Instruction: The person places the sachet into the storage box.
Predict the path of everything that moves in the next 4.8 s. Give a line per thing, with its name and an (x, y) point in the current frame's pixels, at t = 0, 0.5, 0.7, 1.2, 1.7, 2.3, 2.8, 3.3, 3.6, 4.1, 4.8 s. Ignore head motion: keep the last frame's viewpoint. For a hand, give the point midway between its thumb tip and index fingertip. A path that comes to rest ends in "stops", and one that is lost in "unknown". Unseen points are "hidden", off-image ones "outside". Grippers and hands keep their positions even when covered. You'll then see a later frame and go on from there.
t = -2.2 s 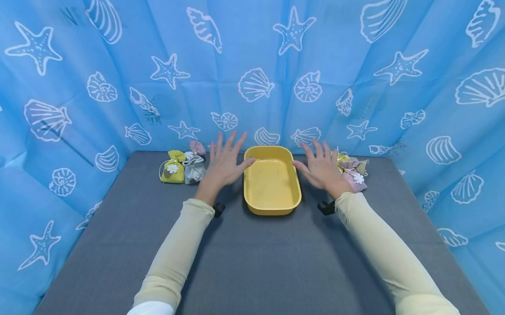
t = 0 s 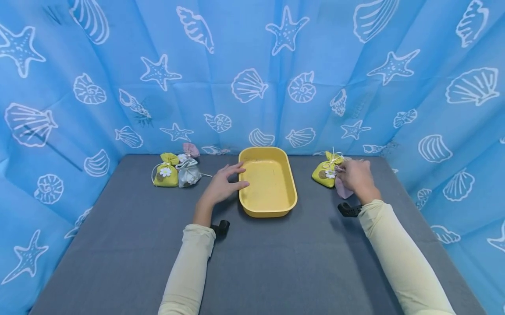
pink sachet: (343, 186) (346, 182) (344, 182) (334, 169) (311, 155) (279, 152) (270, 157) stops
right hand: (344, 172) (351, 169) (353, 169) (346, 158) (322, 144) (289, 139) (277, 147) (275, 149) (275, 149) (285, 146) (326, 151)

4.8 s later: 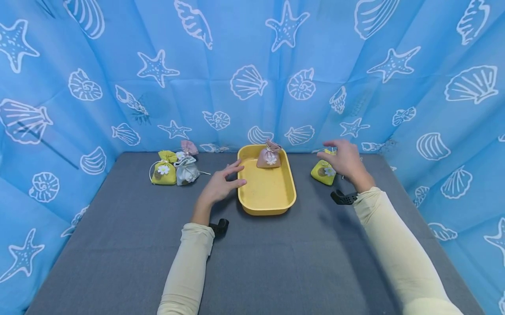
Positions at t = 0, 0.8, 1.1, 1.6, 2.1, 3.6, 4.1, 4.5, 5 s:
yellow sachet: (324, 171) (324, 171) (321, 171) (319, 173) (318, 167) (272, 161) (271, 168) stops
right hand: (325, 149) (333, 156) (335, 156) (328, 161) (327, 153) (276, 149) (272, 156) (274, 156) (288, 153)

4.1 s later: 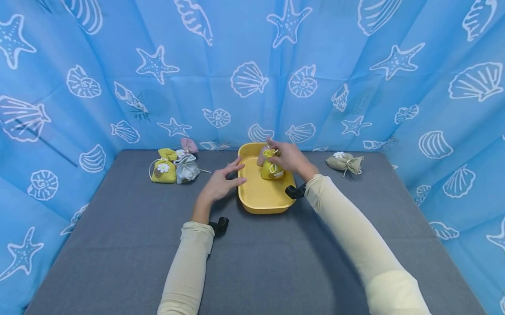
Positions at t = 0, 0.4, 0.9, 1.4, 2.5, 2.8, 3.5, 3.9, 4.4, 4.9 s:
khaki sachet: (344, 163) (344, 163) (344, 163) (344, 163) (344, 163) (344, 163) (343, 162) (336, 160) (326, 151) (308, 152)
right hand: (273, 154) (275, 154) (289, 152) (316, 148) (363, 158) (357, 159) (355, 159) (348, 154) (339, 141) (320, 139)

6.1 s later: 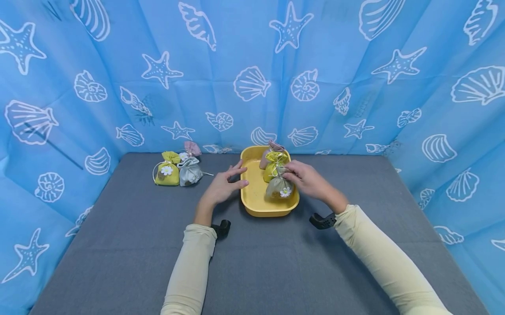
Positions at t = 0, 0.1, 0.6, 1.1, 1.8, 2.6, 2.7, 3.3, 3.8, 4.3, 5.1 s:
light gray sachet: (190, 172) (190, 172) (190, 172) (190, 172) (190, 172) (190, 172) (190, 172) (190, 172) (198, 173) (201, 168) (239, 148)
right hand: (287, 175) (286, 177) (284, 175) (295, 168) (298, 190) (299, 196) stops

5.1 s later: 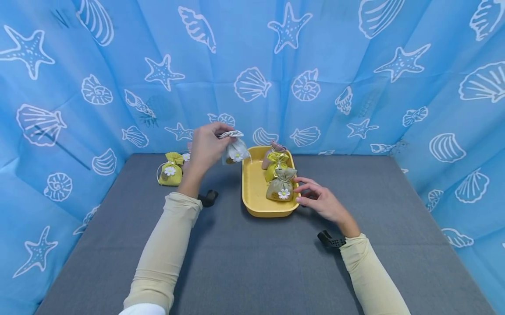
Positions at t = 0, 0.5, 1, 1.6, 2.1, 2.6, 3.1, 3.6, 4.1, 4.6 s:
light gray sachet: (235, 149) (253, 144) (256, 148) (256, 157) stops
left hand: (240, 134) (259, 132) (264, 138) (262, 148) (264, 151) (265, 147) (233, 139) (203, 140) (199, 148) (203, 154)

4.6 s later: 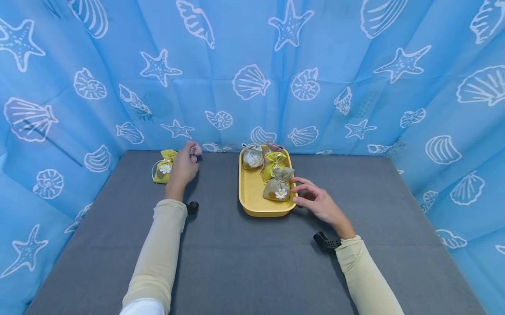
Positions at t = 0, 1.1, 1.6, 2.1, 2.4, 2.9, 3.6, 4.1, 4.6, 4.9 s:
pink sachet: (195, 153) (200, 163) (209, 163) (217, 165) (227, 162) (248, 157) (257, 163) (256, 170) stops
left hand: (200, 152) (201, 163) (211, 158) (216, 150) (225, 148) (246, 144) (263, 150) (264, 158) (263, 161) (253, 156)

